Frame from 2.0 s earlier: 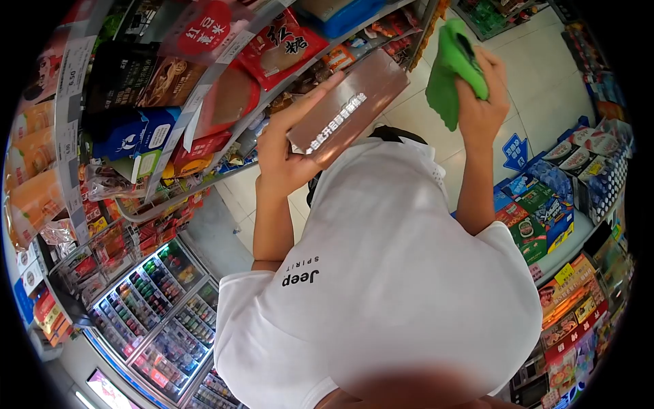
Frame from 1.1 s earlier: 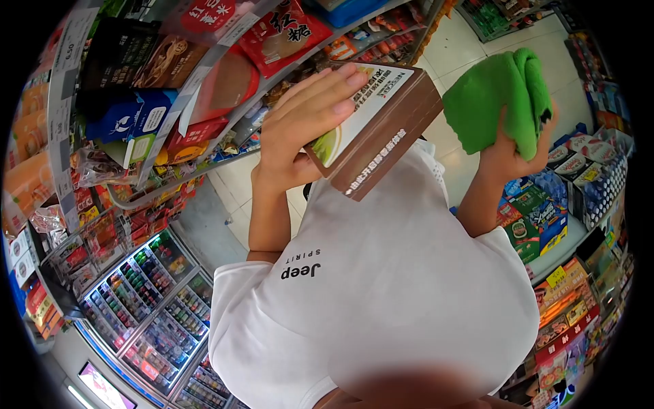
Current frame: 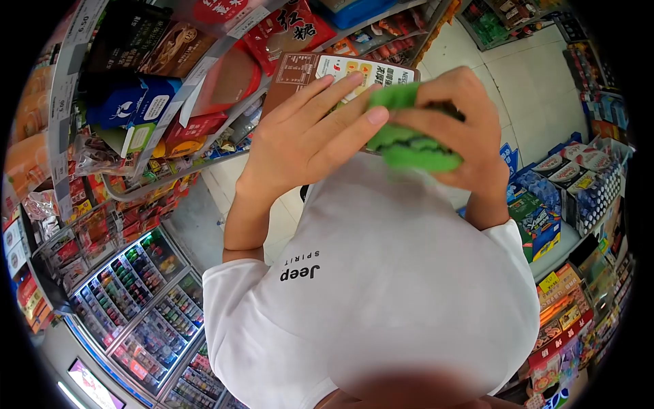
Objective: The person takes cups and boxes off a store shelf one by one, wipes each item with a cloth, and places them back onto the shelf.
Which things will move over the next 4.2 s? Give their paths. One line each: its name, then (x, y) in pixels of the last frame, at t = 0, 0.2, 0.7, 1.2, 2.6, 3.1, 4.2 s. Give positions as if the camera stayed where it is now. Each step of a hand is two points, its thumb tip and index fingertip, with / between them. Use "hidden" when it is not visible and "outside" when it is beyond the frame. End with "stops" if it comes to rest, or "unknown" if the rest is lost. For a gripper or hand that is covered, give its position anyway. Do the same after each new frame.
brown Nescafe coffee box: (342, 94) (345, 96) (353, 108) (345, 108) (323, 102) (306, 89) (318, 100)
green cleaning cloth: (411, 131) (409, 138) (384, 92) (372, 88) (312, 127) (324, 166) (392, 123)
left hand: (360, 124)/(383, 100) (357, 127)/(390, 105) (364, 133)/(340, 81) (347, 131)/(335, 81) (266, 106)/(317, 82) (253, 78)/(315, 57) (261, 103)/(319, 71)
right hand: (407, 138)/(401, 113) (409, 145)/(398, 126) (393, 104)/(382, 71) (376, 107)/(359, 72) (325, 135)/(292, 115) (331, 173)/(301, 156) (387, 130)/(387, 95)

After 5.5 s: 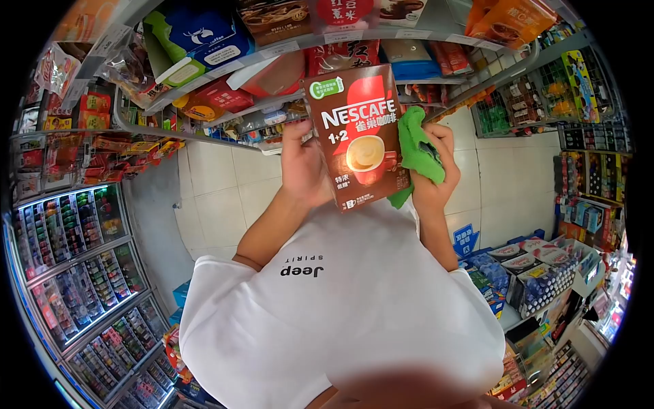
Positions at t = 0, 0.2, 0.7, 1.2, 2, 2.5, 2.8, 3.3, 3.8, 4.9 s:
brown Nescafe coffee box: (358, 136) (354, 141) (362, 152) (359, 153) (356, 142) (353, 133) (394, 151) (391, 152) (354, 164) hidden
green cleaning cloth: (417, 153) (408, 155) (395, 148) (373, 146) (361, 160) (391, 179) (418, 165) (423, 152) (459, 166) (515, 131)
left hand: (306, 117)/(365, 104) (330, 125)/(356, 109) (336, 115)/(362, 112) (340, 114)/(349, 108) (326, 104)/(344, 103) (313, 118)/(355, 88) (385, 137)/(386, 76) (404, 171)/(401, 135) (333, 165)/(330, 137) unknown
right hand: (402, 160)/(413, 127) (405, 159)/(414, 126) (392, 156)/(398, 118) (374, 161)/(367, 133) (366, 183)/(357, 164) (390, 181)/(388, 150) (408, 167)/(421, 138) (405, 159)/(431, 135) (456, 169)/(470, 144) (512, 133)/(517, 112)

